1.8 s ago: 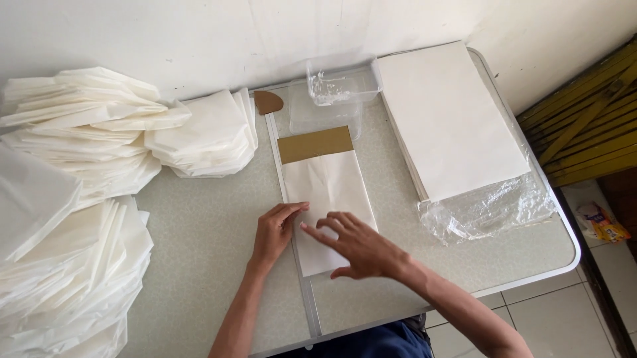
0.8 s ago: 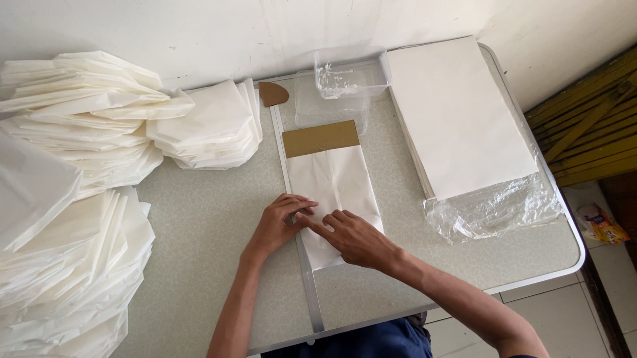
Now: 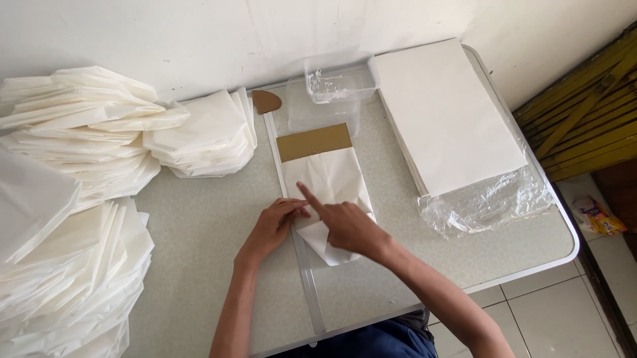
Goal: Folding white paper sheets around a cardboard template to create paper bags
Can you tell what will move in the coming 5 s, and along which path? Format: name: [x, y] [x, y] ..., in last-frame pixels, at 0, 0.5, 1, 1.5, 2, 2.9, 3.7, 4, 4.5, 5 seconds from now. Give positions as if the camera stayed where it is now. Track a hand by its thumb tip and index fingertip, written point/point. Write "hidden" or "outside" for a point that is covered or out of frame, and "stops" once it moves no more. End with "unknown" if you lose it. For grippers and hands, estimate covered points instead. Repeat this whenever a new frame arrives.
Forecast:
left hand: [300, 212]/[312, 205] [311, 221]/[310, 197] [314, 213]/[308, 192] [316, 214]/[310, 194] [313, 213]/[312, 194] [340, 196]/[341, 192] [334, 233]/[349, 238] [367, 254]/[356, 235] [344, 193]/[350, 175] [342, 196]/[351, 176]
right hand: [338, 235]/[304, 189] [337, 206]/[327, 157] [331, 205]/[325, 158] [330, 193]/[320, 162] [330, 188]/[324, 163] [366, 184]/[348, 168] [369, 182]/[349, 172] [369, 183]/[348, 174] [386, 209]/[359, 193] [396, 206]/[370, 180]

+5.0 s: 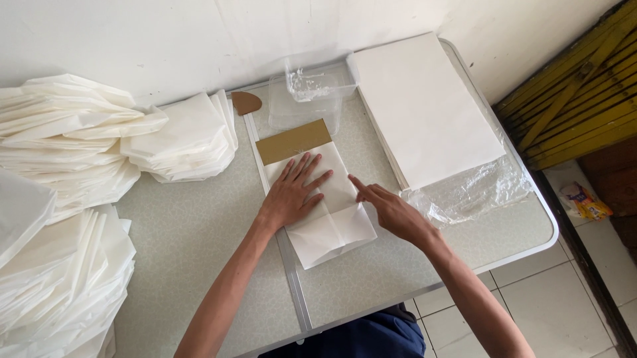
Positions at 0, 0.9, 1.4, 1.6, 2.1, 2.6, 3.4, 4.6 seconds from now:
left hand: [324, 195]/[333, 175] [323, 196]/[334, 176] [321, 192]/[328, 165] [316, 190]/[316, 168] [303, 209]/[307, 188] [313, 196]/[310, 185] [330, 182]/[321, 184] [328, 179]/[320, 186]
right hand: [377, 203]/[350, 178] [340, 251]/[307, 215] [326, 210]/[311, 185] [321, 208]/[311, 167] [322, 208]/[315, 168] [345, 219]/[330, 168] [337, 214]/[330, 171] [348, 203]/[338, 169]

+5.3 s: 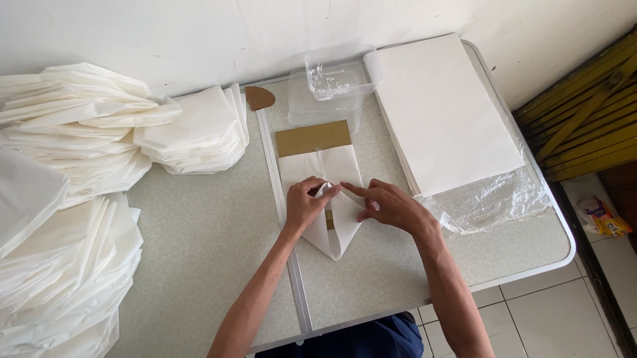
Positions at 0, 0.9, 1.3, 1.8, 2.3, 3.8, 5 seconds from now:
left hand: [339, 187]/[335, 190] [301, 211]/[304, 195] [307, 215]/[315, 200] [309, 208]/[302, 190] [305, 211]/[310, 197] [324, 178]/[321, 185] [324, 213]/[320, 198]
right hand: [357, 219]/[344, 186] [347, 204]/[342, 176] [334, 200]/[326, 178] [335, 203]/[312, 190] [344, 201]/[322, 174] [363, 214]/[346, 177] [318, 183]/[334, 146]

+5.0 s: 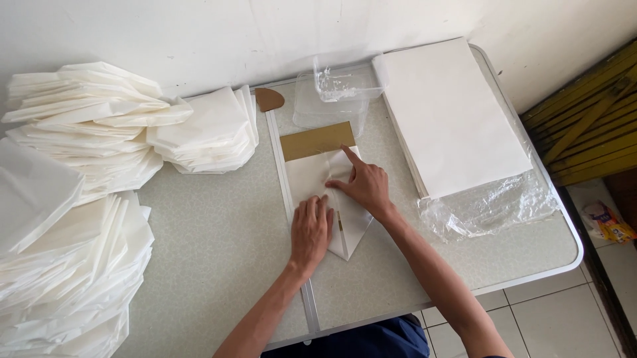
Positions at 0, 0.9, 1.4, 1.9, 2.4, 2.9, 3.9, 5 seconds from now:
left hand: [332, 213]/[328, 198] [376, 252]/[343, 208] [375, 251]/[346, 203] [331, 218]/[334, 204] [324, 221]/[329, 202] [330, 222]/[332, 206] [338, 234]/[346, 207] [338, 243]/[328, 234]
right hand: [326, 184]/[343, 147] [316, 202]/[342, 144] [330, 176]/[349, 145] [328, 200]/[340, 149] [314, 241]/[305, 184] [339, 263]/[326, 205] [345, 257]/[355, 203] [355, 230]/[348, 197]

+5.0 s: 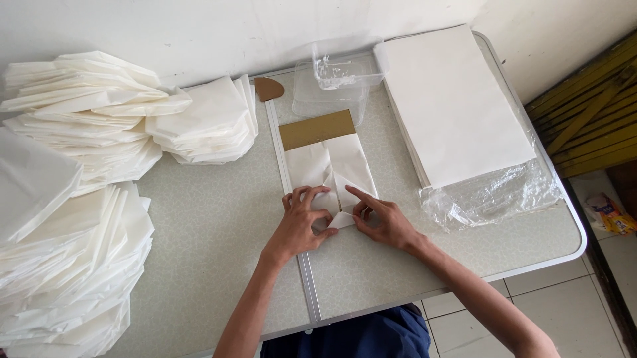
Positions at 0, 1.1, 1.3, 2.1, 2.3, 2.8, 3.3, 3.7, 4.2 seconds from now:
left hand: [339, 233]/[329, 225] [326, 193]/[320, 168] [328, 194]/[330, 184] [378, 230]/[343, 195] [377, 228]/[344, 192] [321, 187]/[319, 177] [320, 190]/[324, 186] [317, 196]/[321, 197] [335, 201]/[324, 198]
right hand: [355, 220]/[349, 187] [345, 182]/[341, 157] [338, 178]/[332, 162] [337, 178]/[335, 177] [343, 178]/[333, 159] [343, 189]/[338, 155] [346, 189]/[330, 164] [346, 196]/[330, 172] [349, 199]/[335, 168]

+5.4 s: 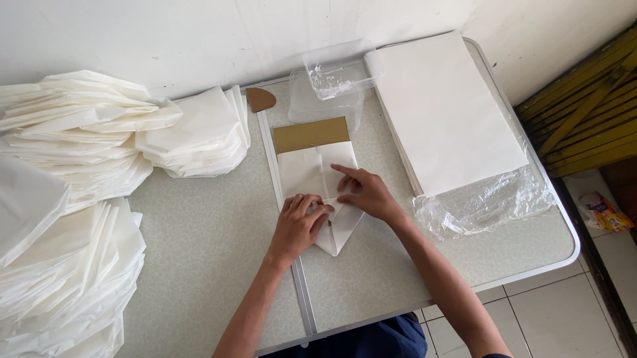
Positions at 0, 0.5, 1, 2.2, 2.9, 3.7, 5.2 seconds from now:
left hand: [327, 215]/[330, 211] [334, 234]/[331, 219] [341, 264]/[332, 244] [337, 215]/[334, 216] [333, 228]/[328, 201] [339, 225]/[331, 194] [329, 230]/[332, 222]
right hand: [339, 202]/[335, 167] [345, 197]/[330, 171] [335, 209]/[318, 190] [340, 219]/[318, 190] [335, 223]/[318, 183] [336, 223]/[322, 181] [339, 216]/[325, 204]

